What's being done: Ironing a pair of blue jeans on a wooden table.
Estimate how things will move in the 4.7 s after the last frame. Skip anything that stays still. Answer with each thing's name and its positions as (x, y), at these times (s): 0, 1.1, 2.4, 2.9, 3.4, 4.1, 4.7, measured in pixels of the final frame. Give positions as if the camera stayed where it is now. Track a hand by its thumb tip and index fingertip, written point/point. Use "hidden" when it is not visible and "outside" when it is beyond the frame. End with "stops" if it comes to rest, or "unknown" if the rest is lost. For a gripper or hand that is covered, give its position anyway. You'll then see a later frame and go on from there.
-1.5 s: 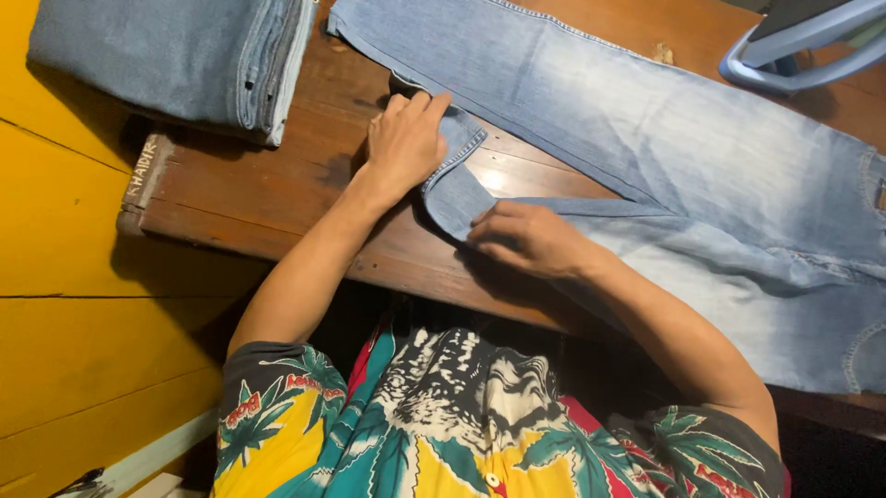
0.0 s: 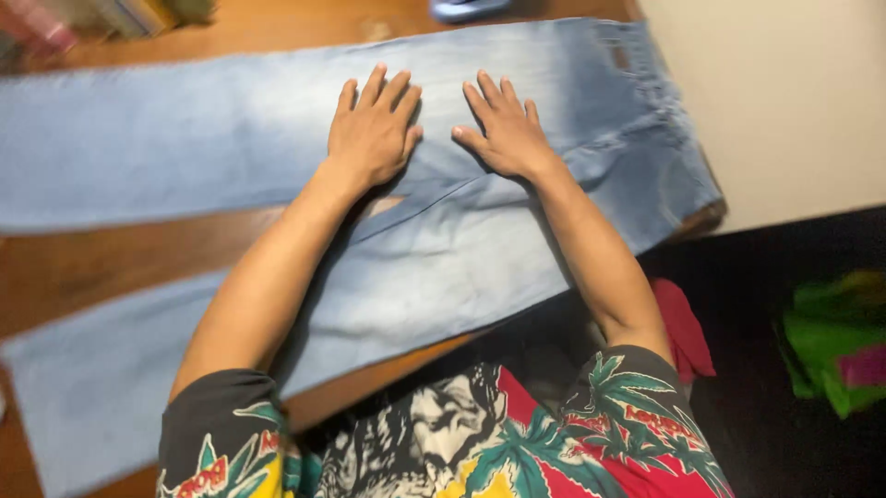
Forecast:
blue clothes iron: (468, 8) (468, 8) (468, 8) (468, 8) (468, 8) outside (492, 116)
left hand: (418, 131)/(417, 87) (448, 147)/(438, 97) (529, 165)/(533, 128) (277, 161)/(248, 112) (124, 142)/(72, 105) (383, 149)/(375, 105) (336, 154)/(320, 112)
right hand: (454, 132)/(466, 86) (553, 60)/(566, 24) (556, 157)/(561, 117) (499, 151)/(513, 105) (330, 160)/(328, 106) outside (495, 102)/(534, 74)

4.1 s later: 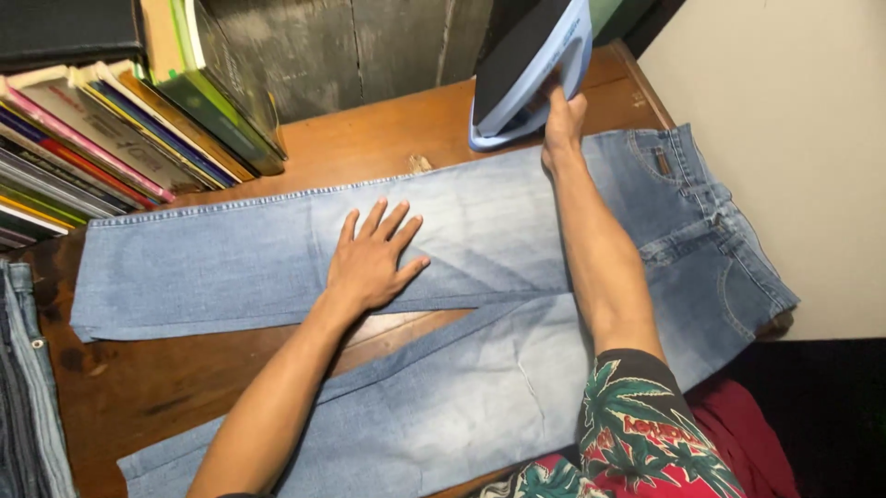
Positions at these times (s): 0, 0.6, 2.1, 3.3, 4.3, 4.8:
blue clothes iron: (533, 69) (529, 217) (417, 241) (356, 235) (324, 234) (484, 229)
left hand: (426, 259)/(418, 217) (383, 266)/(369, 228) (289, 263)/(296, 239) (253, 259)/(248, 231) (234, 264)/(218, 237) (241, 260)/(232, 236)
right hand: (550, 74)/(547, 90) (531, 206)/(566, 180) (381, 229)/(413, 209) (308, 216)/(359, 201) (270, 203)/(320, 195) (468, 201)/(514, 198)

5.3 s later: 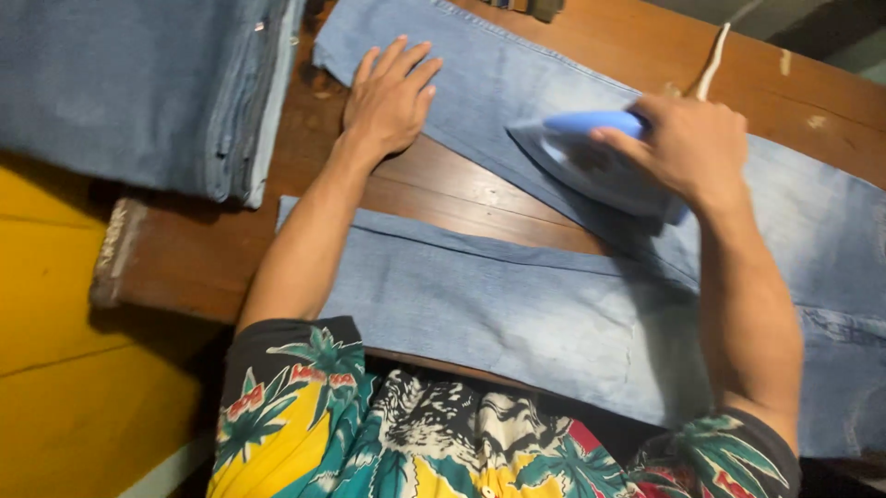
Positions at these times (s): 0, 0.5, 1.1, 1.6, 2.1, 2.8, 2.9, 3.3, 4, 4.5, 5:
blue clothes iron: (602, 163) (557, 139) (601, 153) (520, 109) (626, 155) (542, 105) (589, 131) (597, 134) (548, 123) (616, 183) (480, 132)
left hand: (430, 88)/(439, 62) (439, 84)/(422, 61) (425, 81)/(418, 65) (409, 80)/(410, 65) (438, 91)/(426, 61) (430, 86)/(418, 59) (429, 84)/(421, 62) (426, 84)/(416, 62) (415, 85)/(408, 66) (382, 70)/(388, 52) (366, 75)/(390, 52)
right hand: (596, 133)/(635, 118) (545, 100)/(597, 105) (598, 116)/(633, 111) (502, 64)/(548, 68) (632, 121)/(661, 117) (532, 55)/(576, 56) (586, 91)/(630, 96) (596, 95)/(631, 92) (536, 80)/(577, 82) (616, 160)/(636, 139) (461, 93)/(504, 87)

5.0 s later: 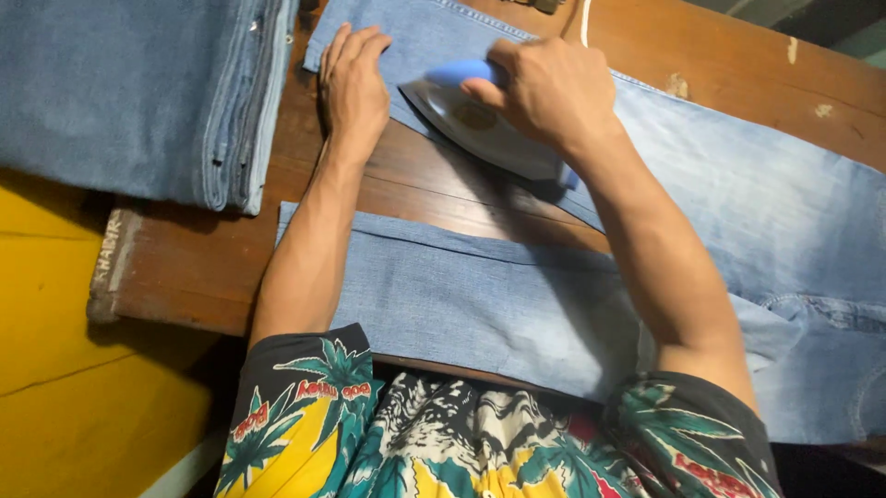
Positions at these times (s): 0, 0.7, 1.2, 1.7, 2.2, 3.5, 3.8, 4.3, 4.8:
blue clothes iron: (487, 122) (569, 133) (567, 101) (716, 177) (768, 188) hidden (816, 225) (821, 213) (845, 187)
left hand: (365, 63)/(389, 38) (451, 104)/(439, 55) (445, 105)/(431, 54) (557, 111)/(566, 75) (656, 161)/(661, 114) (662, 156)/(667, 112) (658, 158)/(665, 115) (648, 143)/(663, 115) (640, 143)/(659, 116)
right hand: (468, 81)/(512, 74) (563, 91)/(598, 91) (559, 48)/(604, 54) (725, 141)/(764, 150) (763, 176)/(817, 160) unknown

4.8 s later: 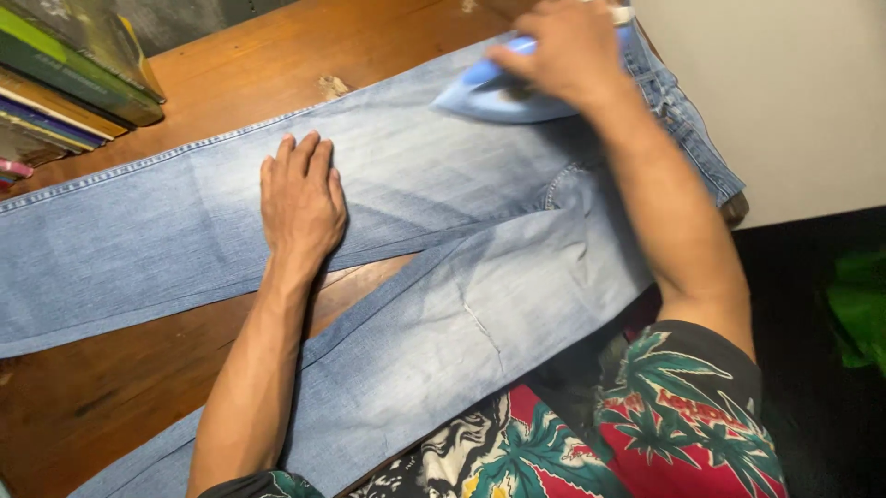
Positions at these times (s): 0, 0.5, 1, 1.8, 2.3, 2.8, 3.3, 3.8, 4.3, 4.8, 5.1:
blue clothes iron: (512, 86) (448, 92) (542, 48) (541, 49) (462, 132) (573, 96) (430, 218) (467, 193) (471, 191) (349, 245) (171, 280)
left hand: (335, 173)/(328, 141) (325, 169)/(323, 142) (323, 170)/(319, 145) (356, 177)/(331, 135) (346, 175)/(319, 136) (354, 174)/(324, 139) (330, 202)/(318, 178) (281, 248)/(262, 217) (279, 253)/(259, 220) (113, 300)/(102, 268) (51, 336)/outside
right hand: (487, 54)/(522, 44) (422, 56)/(462, 47) (514, 4)/outside (518, 8)/(548, 6) (435, 110)/(472, 90) (563, 65)/(619, 64) (406, 203)/(444, 173) (445, 172)/(476, 148) (446, 169)/(481, 151) (341, 230)/(331, 189) (120, 268)/(115, 224)

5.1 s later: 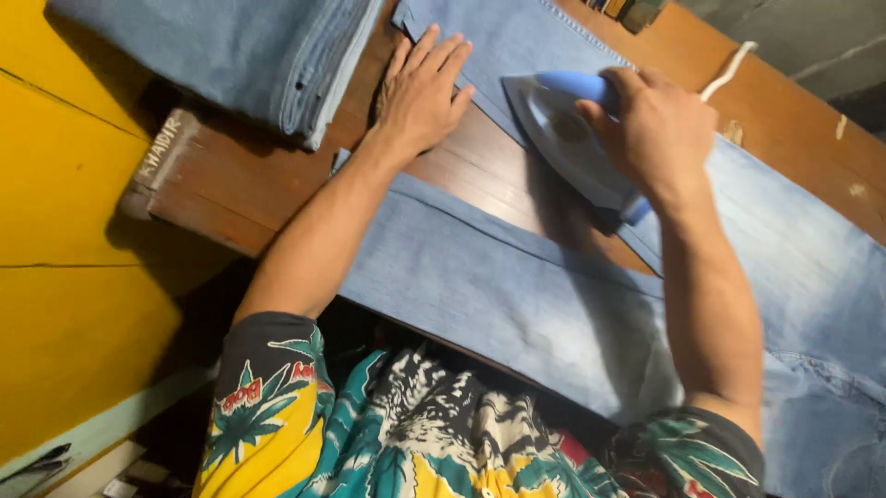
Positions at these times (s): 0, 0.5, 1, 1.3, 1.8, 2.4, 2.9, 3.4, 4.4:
blue clothes iron: (579, 138) (568, 120) (552, 95) (516, 66) (537, 82) (523, 64) (488, 17) (534, 65) (460, 29)
left hand: (472, 85)/(467, 44) (458, 73)/(432, 35) (434, 66)/(431, 64) (430, 53)/(448, 30) (443, 68)/(435, 45) (449, 64)/(428, 44) (447, 67)/(437, 36) (446, 67)/(438, 38) (386, 43)/(386, 53)
right hand: (581, 102)/(607, 77) (570, 89)/(597, 72) (553, 70)/(577, 40) (516, 36)/(545, 9) (536, 49)/(565, 23) (522, 29)/(555, 11) outside (536, 31)/(564, 6) outside

